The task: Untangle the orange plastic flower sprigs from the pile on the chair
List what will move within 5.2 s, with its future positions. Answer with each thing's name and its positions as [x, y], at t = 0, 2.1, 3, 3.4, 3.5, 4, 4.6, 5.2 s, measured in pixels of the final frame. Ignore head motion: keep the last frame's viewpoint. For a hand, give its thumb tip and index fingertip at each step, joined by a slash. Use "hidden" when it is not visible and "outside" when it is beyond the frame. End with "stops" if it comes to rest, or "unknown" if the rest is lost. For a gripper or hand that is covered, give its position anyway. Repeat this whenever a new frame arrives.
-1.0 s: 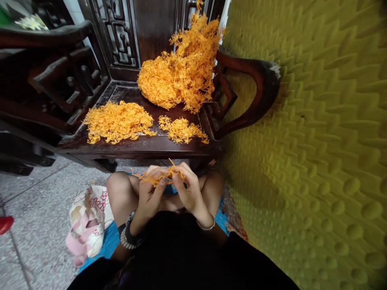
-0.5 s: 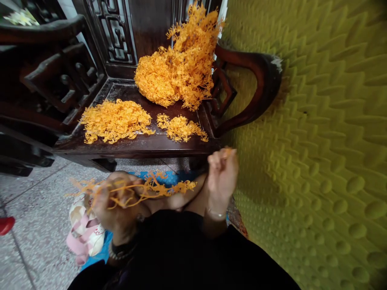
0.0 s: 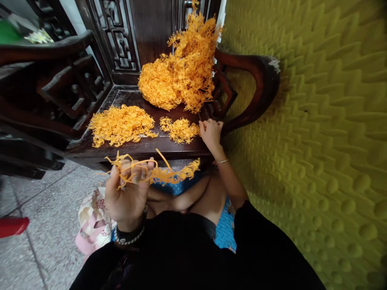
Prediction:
orange plastic flower sprig: [151, 171] [229, 184] [196, 187] [216, 192] [209, 190] [201, 192] [196, 202] [215, 187]
handful of orange plastic florets: hidden [48, 188] [160, 185] [65, 191] [109, 181] [169, 189] [122, 197] [159, 185]
left hand: [113, 164]/[124, 179] [63, 174]/[84, 166] [167, 179]/[159, 191] [65, 186]/[107, 188] [103, 176]/[122, 183] [179, 184]/[183, 188] [121, 175]/[132, 187] [162, 171]/[167, 169]
right hand: [201, 121]/[201, 129] [253, 166]/[242, 182] [207, 165]/[208, 182] [246, 173]/[243, 191] [234, 169]/[233, 185] [218, 166]/[221, 182] [232, 186]/[226, 206] [245, 170]/[240, 188]

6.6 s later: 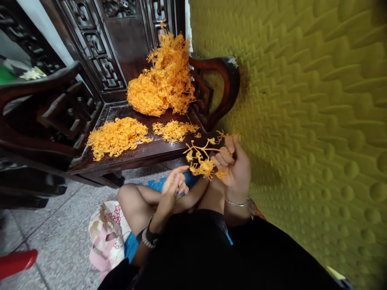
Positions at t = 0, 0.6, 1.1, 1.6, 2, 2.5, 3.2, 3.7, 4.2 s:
orange plastic flower sprig: [206, 153] [225, 170] [198, 155] [195, 163] [188, 158] [187, 160] [197, 166] [207, 175] [188, 174]
handful of orange plastic florets: [176, 194] [181, 203] [166, 187] [178, 179] [174, 200] [170, 208] [173, 190] [176, 190] [178, 196]
left hand: [180, 173]/[186, 167] [192, 200]/[190, 212] [176, 181]/[173, 181] [186, 174]/[188, 179] [182, 187]/[185, 205] [177, 195]/[184, 210] [177, 180]/[187, 182] [173, 177]/[182, 195] [181, 182]/[182, 203]
right hand: [236, 131]/[233, 153] [265, 126]/[260, 148] [217, 132]/[213, 150] [207, 137]/[209, 155] [199, 122]/[197, 139] [199, 120]/[197, 138] [212, 144]/[203, 149] [186, 170]/[183, 175] [185, 182]/[193, 195]

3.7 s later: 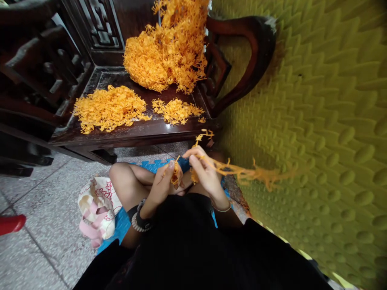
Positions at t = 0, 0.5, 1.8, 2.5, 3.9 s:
orange plastic flower sprig: [212, 164] [191, 160] hidden [229, 127] [234, 136]
left hand: [174, 161]/[180, 180] [183, 167]/[181, 189] [187, 103]/[178, 104] [200, 101]/[199, 100] [146, 108]/[153, 94]
right hand: [190, 155]/[185, 160] [187, 168]/[193, 181] [235, 186]/[231, 190] [257, 125]/[243, 149] [261, 137]/[249, 168]

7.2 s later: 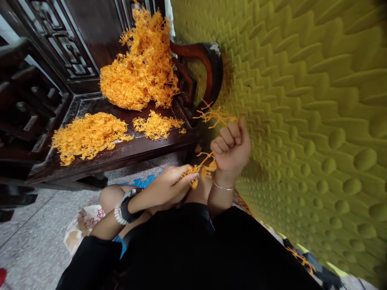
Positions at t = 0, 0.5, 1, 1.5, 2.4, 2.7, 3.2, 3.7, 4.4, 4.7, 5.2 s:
orange plastic flower sprig: [210, 141] [269, 147] [238, 138] [224, 138] [232, 161] [220, 161] [249, 144] [226, 142] [221, 146] [255, 148] [205, 154]
small orange plastic floret: hidden hidden hidden hidden hidden hidden hidden hidden [178, 169] [114, 178] hidden
left hand: [198, 177]/[195, 182] [140, 205]/[142, 222] [163, 115]/[163, 112] [190, 161]/[198, 149] [167, 224]/[160, 245] [157, 224]/[152, 244] [134, 152]/[138, 160] [176, 117]/[171, 117] [181, 169]/[182, 183] [120, 182]/[125, 190] [175, 135]/[173, 145]
right hand: [242, 114]/[240, 143] [323, 139]/[294, 175] [281, 130]/[263, 159] [262, 122]/[249, 152] [289, 166]/[260, 199] [263, 155]/[244, 192] [308, 138]/[268, 169] [258, 129]/[243, 154] [247, 135]/[237, 162] [293, 145]/[273, 176] [232, 143]/[226, 156]

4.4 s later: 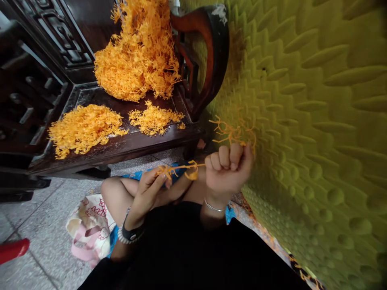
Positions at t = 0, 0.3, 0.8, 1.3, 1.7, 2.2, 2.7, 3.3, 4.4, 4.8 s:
orange plastic flower sprig: [218, 149] [262, 156] [199, 156] [198, 148] [191, 155] [201, 160] [198, 165] [198, 169] [241, 188] hidden
small orange plastic floret: [166, 172] [93, 179] hidden hidden hidden hidden hidden hidden hidden hidden
small orange plastic floret: hidden hidden hidden hidden [171, 167] [174, 191] [153, 143] hidden hidden hidden
left hand: [169, 173]/[171, 188] [97, 185]/[106, 191] [172, 130]/[169, 141] [162, 133]/[166, 143] [176, 166]/[177, 182] [174, 192]/[168, 212] [159, 145]/[165, 154] [181, 125]/[176, 136] [172, 181]/[176, 179] [169, 182]/[170, 181]
right hand: [253, 139]/[237, 171] [321, 159]/[283, 197] [234, 145]/[225, 160] [224, 147]/[225, 148] [203, 153]/[205, 156] [212, 157]/[216, 166] [193, 166]/[191, 167] [189, 175]/[187, 177] [241, 196]/[236, 192] [256, 259]/[259, 255]

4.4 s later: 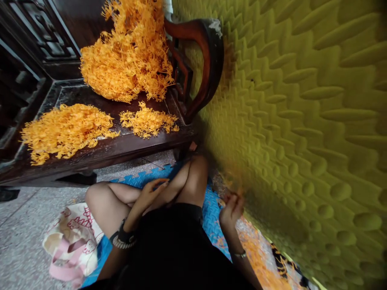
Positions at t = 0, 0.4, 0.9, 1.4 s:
left hand: [166, 183]/[170, 180] [162, 183]/[162, 183] [159, 179]/[153, 171] [156, 173]/[155, 169]
right hand: [231, 193]/[226, 189] [244, 249]/[246, 246] [226, 231]/[232, 236] [207, 207]/[213, 209]

